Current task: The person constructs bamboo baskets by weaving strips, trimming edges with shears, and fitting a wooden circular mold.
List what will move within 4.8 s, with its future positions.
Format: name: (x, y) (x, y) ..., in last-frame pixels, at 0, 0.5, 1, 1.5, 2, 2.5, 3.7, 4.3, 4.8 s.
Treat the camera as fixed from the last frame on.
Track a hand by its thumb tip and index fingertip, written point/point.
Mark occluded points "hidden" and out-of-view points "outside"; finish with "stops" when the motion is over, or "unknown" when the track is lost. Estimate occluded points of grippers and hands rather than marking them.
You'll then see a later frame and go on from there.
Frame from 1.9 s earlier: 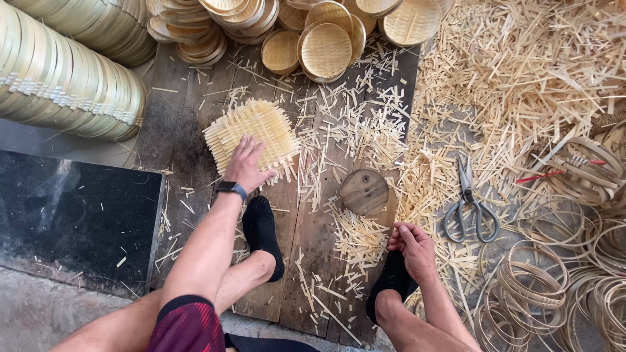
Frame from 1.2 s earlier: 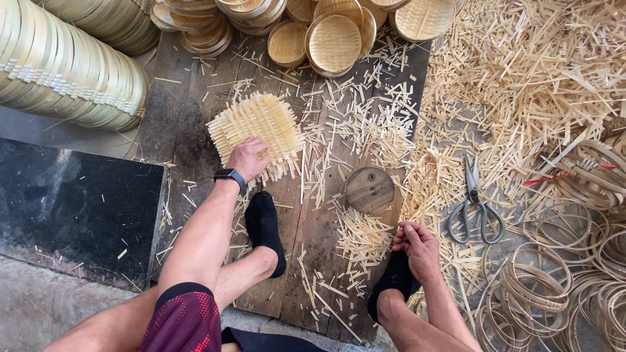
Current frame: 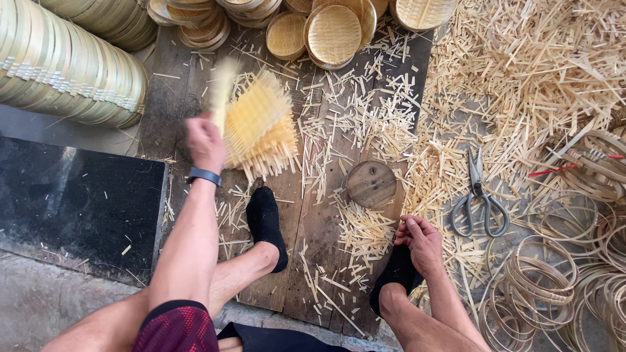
woven bamboo mat: (222, 96) (380, 190) (374, 190) (377, 185) (385, 188) stops
woven bamboo mat: (254, 112) (279, 104) stops
thin bamboo ring: hidden hidden hidden hidden (564, 275) (509, 193) (417, 188) (396, 203) (387, 198)
left hand: (215, 123)/(213, 125) (359, 209)/(364, 200) (349, 189)/(343, 181) (352, 185)/(348, 176) (344, 158)/(333, 148) (476, 202)/(481, 200) (386, 146)/(395, 165) (390, 167)/(377, 177) (367, 173)/(367, 167)
right hand: (411, 221)/(404, 218) (419, 198)/(408, 196) (395, 191)/(400, 184) (465, 200)/(468, 197) (538, 254)/(541, 255) (510, 208)/(528, 202) (462, 194)/(444, 190) (430, 183)/(438, 211) (422, 197)/(427, 196)

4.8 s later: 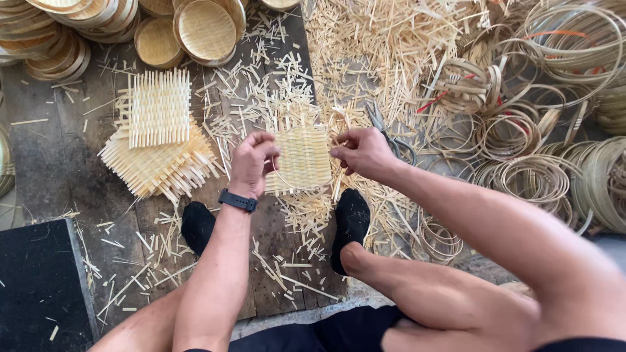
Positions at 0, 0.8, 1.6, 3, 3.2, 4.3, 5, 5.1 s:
large metal shears: (380, 128) (380, 128) (380, 128) (380, 128) (380, 128) (385, 168) (376, 172) (361, 168)
left hand: (277, 145)/(275, 139) (273, 161)/(270, 155) (276, 167)/(271, 164) (297, 137)/(296, 142) (301, 144)/(297, 133) (315, 169)/(308, 142) (316, 164)/(309, 139) (319, 164)/(311, 141)
right hand: (333, 151)/(337, 149) (318, 152)/(322, 150) (318, 162)/(323, 159) (324, 139)/(331, 153) (401, 101)/(411, 119) (390, 173)/(389, 168) (369, 182)/(383, 176) (360, 180)/(376, 172)

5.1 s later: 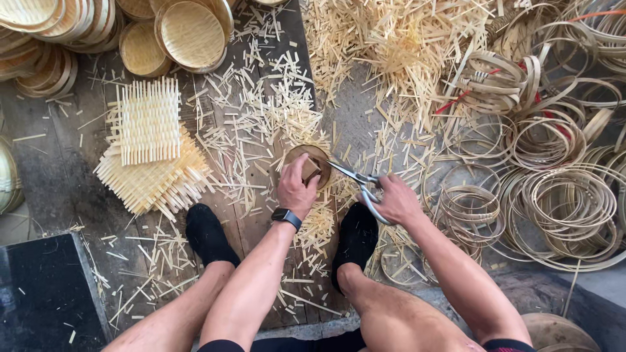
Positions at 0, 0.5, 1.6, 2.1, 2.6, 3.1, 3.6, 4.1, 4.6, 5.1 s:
thin bamboo ring: (307, 168) (314, 172) (308, 175) (309, 176) (309, 176) (308, 177) (306, 175) (306, 174) (306, 182) (310, 186)
round wooden mold with handle: (307, 168) (314, 173) (309, 177) (309, 177) (309, 177) (308, 177) (308, 175) (307, 176) (306, 184) (310, 187)
large metal shears: (363, 180) (355, 163) (356, 162) (349, 162) (346, 164) (347, 163) (352, 161) (364, 153) (390, 143) (390, 143)
left hand: (315, 177)/(304, 154) (314, 181)/(319, 159) (305, 187)/(317, 173) (315, 184)/(304, 166) (302, 187)/(310, 169) (312, 185)/(312, 171) (303, 185)/(314, 178) (296, 185)/(314, 182) (298, 169)/(291, 157) (301, 166)/(300, 161)
right hand: (359, 196)/(380, 183) (369, 171)/(386, 164) (370, 171)/(385, 161) (366, 172)/(381, 162) (367, 174)/(378, 163) (372, 171)/(380, 161) (371, 166)/(383, 159) (380, 165)/(394, 162) (347, 172)/(349, 162) (327, 172)/(327, 172)

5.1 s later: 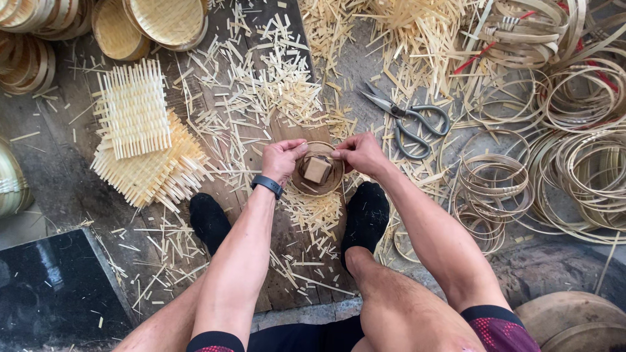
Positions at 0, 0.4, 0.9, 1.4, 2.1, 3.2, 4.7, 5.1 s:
woven bamboo mat: hidden hidden (310, 164) (246, 111) hidden hidden hidden hidden
woven bamboo mat: (136, 109) (136, 109) (136, 109) (136, 109) (89, 84) (301, 153) (296, 164) (296, 164)
thin bamboo ring: (317, 168) (317, 168) (310, 164) (246, 111) hidden hidden hidden hidden
round wooden mold with handle: (317, 169) (316, 167) (322, 176) (344, 172) (308, 175) hidden hidden hidden
left hand: (306, 147)/(305, 141) (299, 177)/(304, 177) (307, 163)/(309, 160) (210, 117)/(221, 111) (74, 141)/(68, 130) (275, 163)/(271, 154) (316, 156)/(339, 176) (290, 144)/(307, 186)
right hand: (333, 152)/(333, 152) (336, 169)/(339, 173) (318, 179)/(336, 165) (355, 168)/(353, 163) (331, 186)/(333, 154) (325, 154)/(332, 141) (341, 189)/(326, 175) (325, 188)/(317, 183)

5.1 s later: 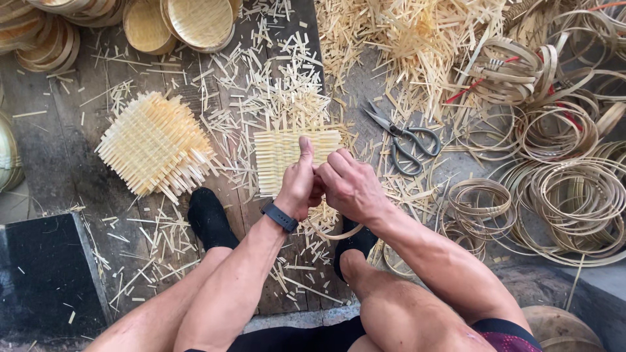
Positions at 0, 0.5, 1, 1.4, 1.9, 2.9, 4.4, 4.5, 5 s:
thin bamboo ring: (336, 207) (303, 159) (303, 171) (316, 189) (321, 184) (302, 155) stops
left hand: (298, 137)/(310, 178) (262, 139)/(289, 150) (259, 146)/(273, 168) (281, 162)/(285, 183) (279, 157)/(285, 179) (278, 153)/(273, 146) (278, 160)/(272, 154) stops
right hand: (328, 179)/(322, 172) (316, 195)/(321, 178) (345, 169)/(328, 169) (348, 169)/(348, 190) (357, 152)/(345, 176) (327, 147)/(328, 140) (323, 146)/(325, 141) stops

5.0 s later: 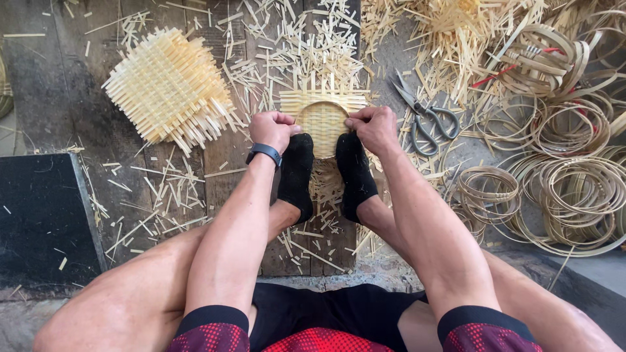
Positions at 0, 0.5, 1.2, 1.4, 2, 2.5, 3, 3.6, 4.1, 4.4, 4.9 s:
thin bamboo ring: (323, 129) (333, 128) (328, 127) (325, 126) (337, 128) (340, 114) (334, 122) (341, 123) stops
large metal shears: (419, 108) (419, 108) (419, 108) (419, 108) (422, 106) (416, 125) (396, 151) (381, 125) (401, 128) (387, 125) (391, 125)
left hand: (299, 127)/(293, 122) (335, 97)/(333, 96) (326, 91)/(320, 103) (316, 88)/(319, 101) (348, 158)/(353, 142) (341, 126)/(349, 109) (346, 131)/(330, 108) (350, 138)/(345, 110) (336, 135)/(355, 111) (345, 138)/(344, 110) (343, 139)/(356, 118)
right hand: (349, 120)/(353, 114) (321, 150)/(318, 166) (346, 102)/(348, 112) (366, 92)/(366, 107) (425, 146)/(439, 132) (418, 153)/(422, 148) (390, 169)/(408, 161) (396, 138)/(409, 135) (401, 141)/(420, 135) (404, 138)/(411, 133) (396, 137)/(413, 130)

